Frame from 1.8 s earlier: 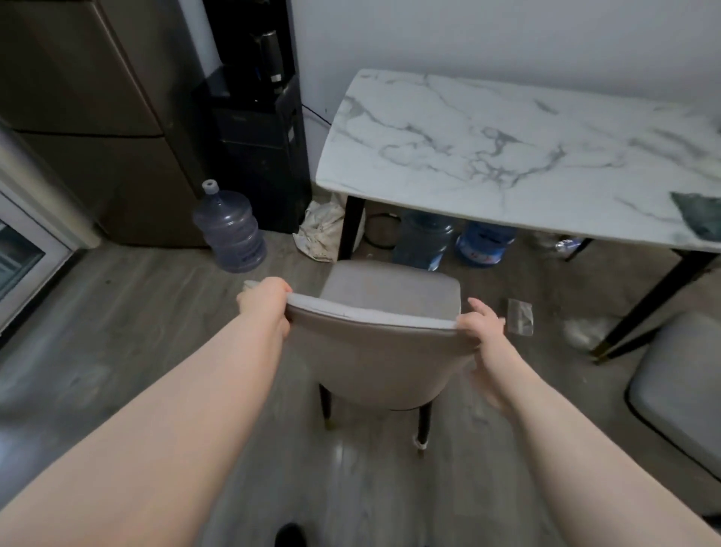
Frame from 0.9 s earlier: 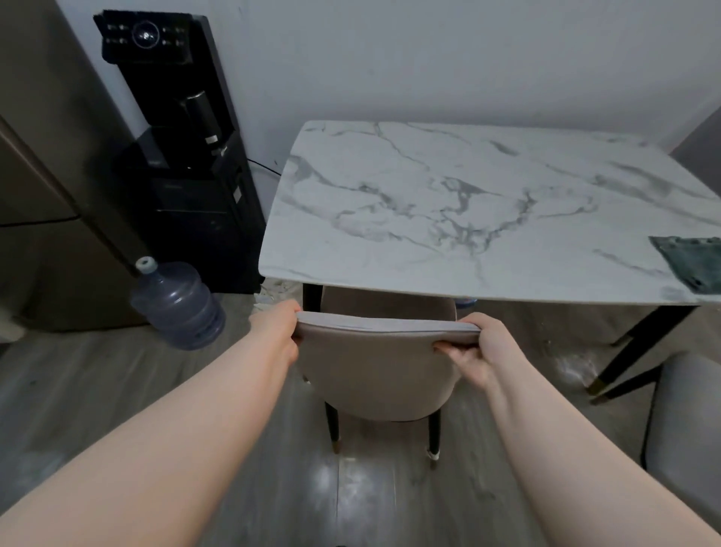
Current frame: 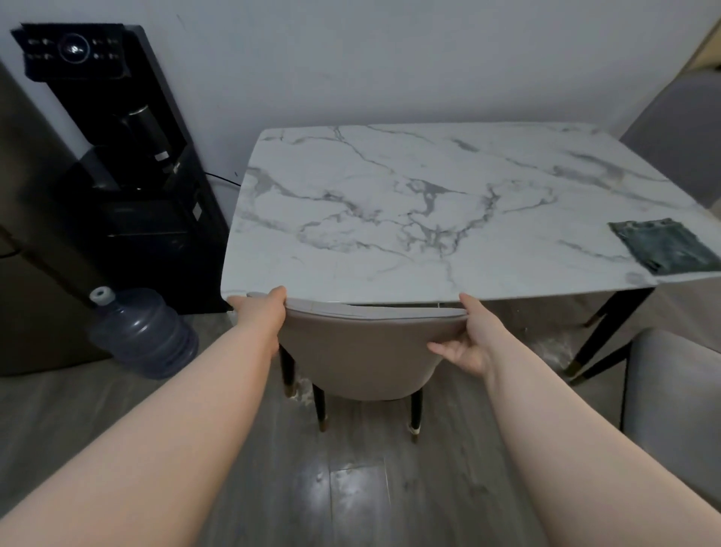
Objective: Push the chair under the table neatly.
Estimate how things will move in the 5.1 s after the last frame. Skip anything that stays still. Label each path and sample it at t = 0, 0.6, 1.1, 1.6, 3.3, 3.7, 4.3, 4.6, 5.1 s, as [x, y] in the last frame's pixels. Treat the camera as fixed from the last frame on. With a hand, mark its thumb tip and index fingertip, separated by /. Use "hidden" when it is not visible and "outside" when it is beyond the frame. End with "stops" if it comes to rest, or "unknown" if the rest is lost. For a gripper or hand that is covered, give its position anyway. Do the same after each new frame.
grey upholstered dining chair: [363, 350] [427, 384] [447, 388] [403, 375] [410, 362] [283, 310] stops
grey upholstered dining chair: [678, 406] [678, 406] [678, 406] [678, 406] [678, 406] [678, 406] [678, 406] [678, 406] outside
left hand: [279, 288]/[240, 299] [544, 384]/[518, 339] [539, 359]/[528, 332] [302, 299]/[227, 316] [328, 302]/[272, 285] [713, 350]/[684, 303] outside outside outside
right hand: [455, 295]/[443, 311] outside outside/[720, 417] [468, 315]/[463, 330] [489, 310]/[483, 319] outside outside outside outside

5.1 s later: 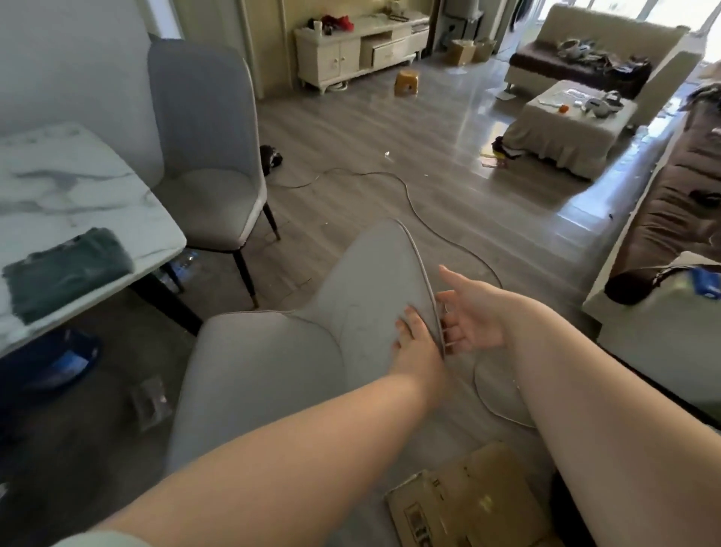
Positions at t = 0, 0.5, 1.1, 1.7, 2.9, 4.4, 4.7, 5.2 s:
grey upholstered dining chair: [338, 344] [287, 388] [179, 493] outside outside hidden hidden hidden
left hand: [452, 363]/[405, 306] [303, 543]/[325, 423] outside outside outside [213, 148]/[221, 150] [214, 102]/[222, 98] [212, 51]/[215, 55]
right hand: [435, 269]/[429, 298] [358, 279]/[377, 302] [213, 438]/[218, 439] [70, 533]/[58, 546] outside [265, 117]/[263, 120] [244, 78]/[242, 84] [224, 26]/[224, 31]

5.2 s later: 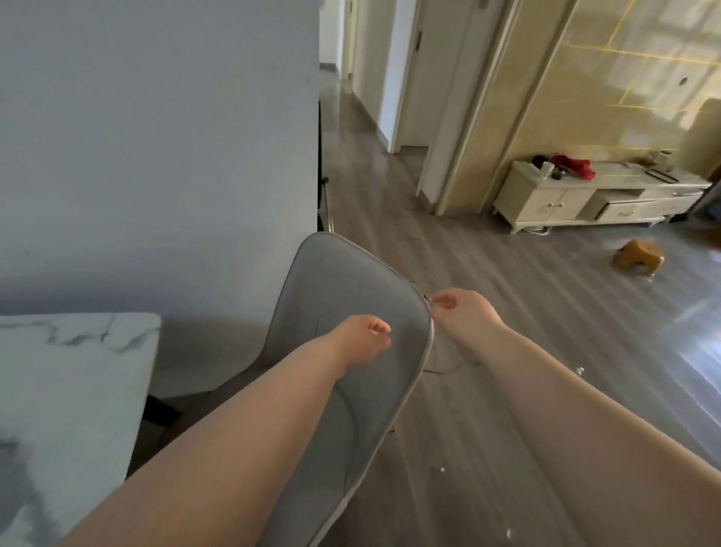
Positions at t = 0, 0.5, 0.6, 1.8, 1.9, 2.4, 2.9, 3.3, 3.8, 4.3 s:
grey upholstered dining chair: [338, 378] [322, 340] [326, 350] [331, 510] [330, 510] [329, 501] [310, 503] [260, 526] [235, 530] [238, 530]
left hand: [385, 339]/[390, 332] [441, 308]/[375, 281] [435, 312]/[379, 279] outside/[391, 538] outside outside outside outside outside outside
right hand: [432, 311]/[428, 307] [379, 267]/[378, 277] [374, 269]/[374, 279] [368, 394]/[370, 398] [365, 386]/[368, 394] [373, 391]/[374, 395] [345, 389]/[338, 394] [283, 400]/[285, 404] [243, 406]/[245, 408] [277, 456]/[261, 439]

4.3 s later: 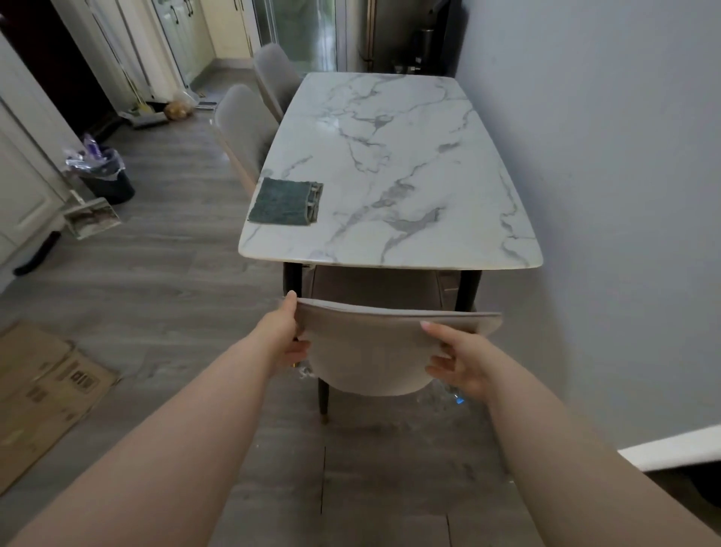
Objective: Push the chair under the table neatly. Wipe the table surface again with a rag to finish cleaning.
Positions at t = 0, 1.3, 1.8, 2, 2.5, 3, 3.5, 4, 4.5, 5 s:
grey upholstered dining chair: [377, 341] [450, 444] stops
folded dark green rag: [285, 202] [277, 197] [308, 204] [329, 217] [273, 222] [286, 223] [331, 220] [443, 218] [510, 219] [495, 227]
left hand: [295, 296]/[293, 316] [194, 177]/[207, 178] [259, 147]/[270, 151] [270, 149]/[282, 155] [266, 171]/[273, 178] [274, 183]/[291, 183] [321, 199]/[346, 192] [436, 201]/[453, 188] [503, 200]/[519, 191] [487, 207]/[504, 201]
right hand: [416, 325]/[433, 333] [256, 193]/[279, 184] [286, 183]/[301, 174] [313, 194]/[331, 188] [240, 215]/[260, 205] [256, 205]/[279, 196] [308, 206]/[333, 199] [420, 202]/[441, 194] [489, 202]/[509, 196] [472, 209]/[493, 205]

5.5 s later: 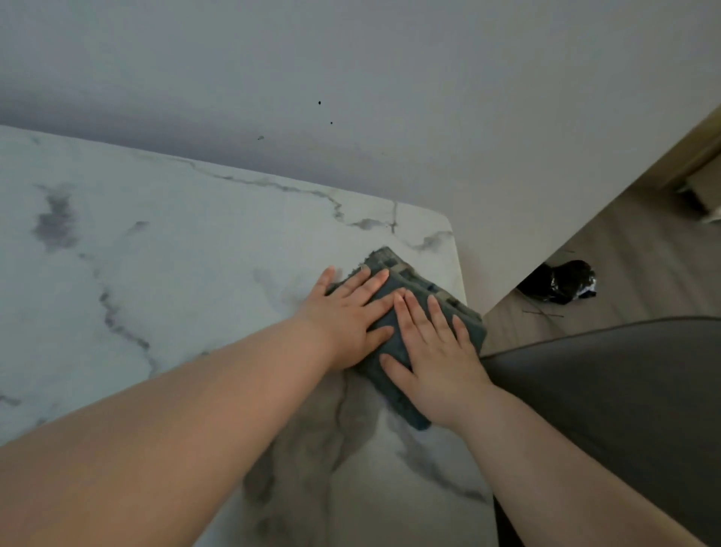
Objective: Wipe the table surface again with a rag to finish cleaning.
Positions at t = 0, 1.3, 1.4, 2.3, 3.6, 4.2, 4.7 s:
folded dark green rag: [403, 327] [400, 465] outside outside [415, 321] outside outside
left hand: [393, 321]/[400, 281] [391, 467]/[391, 401] outside/[371, 515] outside/[382, 540] [415, 335]/[398, 295] outside outside
right hand: [383, 349]/[401, 291] [391, 492]/[404, 417] outside/[385, 541] outside/[395, 520] [416, 327]/[407, 283] outside outside

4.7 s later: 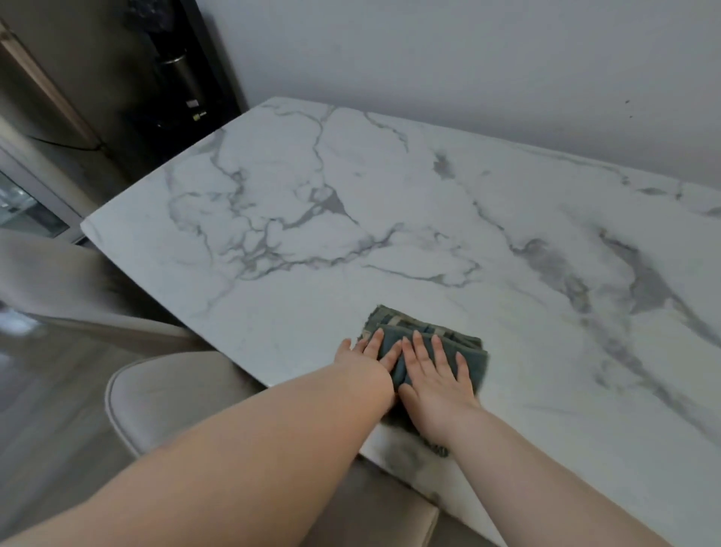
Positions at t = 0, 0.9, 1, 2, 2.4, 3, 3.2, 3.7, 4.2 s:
folded dark green rag: [419, 370] [239, 304] [239, 304] [190, 244] [127, 222] [182, 236] [236, 216] [221, 236] [216, 260]
left hand: [399, 390]/[399, 335] [203, 318]/[241, 275] [207, 324]/[242, 279] [168, 262]/[192, 227] [103, 232]/[130, 204] [173, 250]/[206, 225] [222, 221]/[247, 201] [210, 246]/[240, 226] [200, 266]/[233, 246]
right hand: [401, 378]/[407, 334] [216, 322]/[237, 279] [214, 326]/[236, 282] [173, 260]/[196, 225] [112, 236]/[131, 209] [152, 238]/[195, 224] [231, 226]/[252, 207] [196, 237]/[238, 226] [194, 267]/[233, 255]

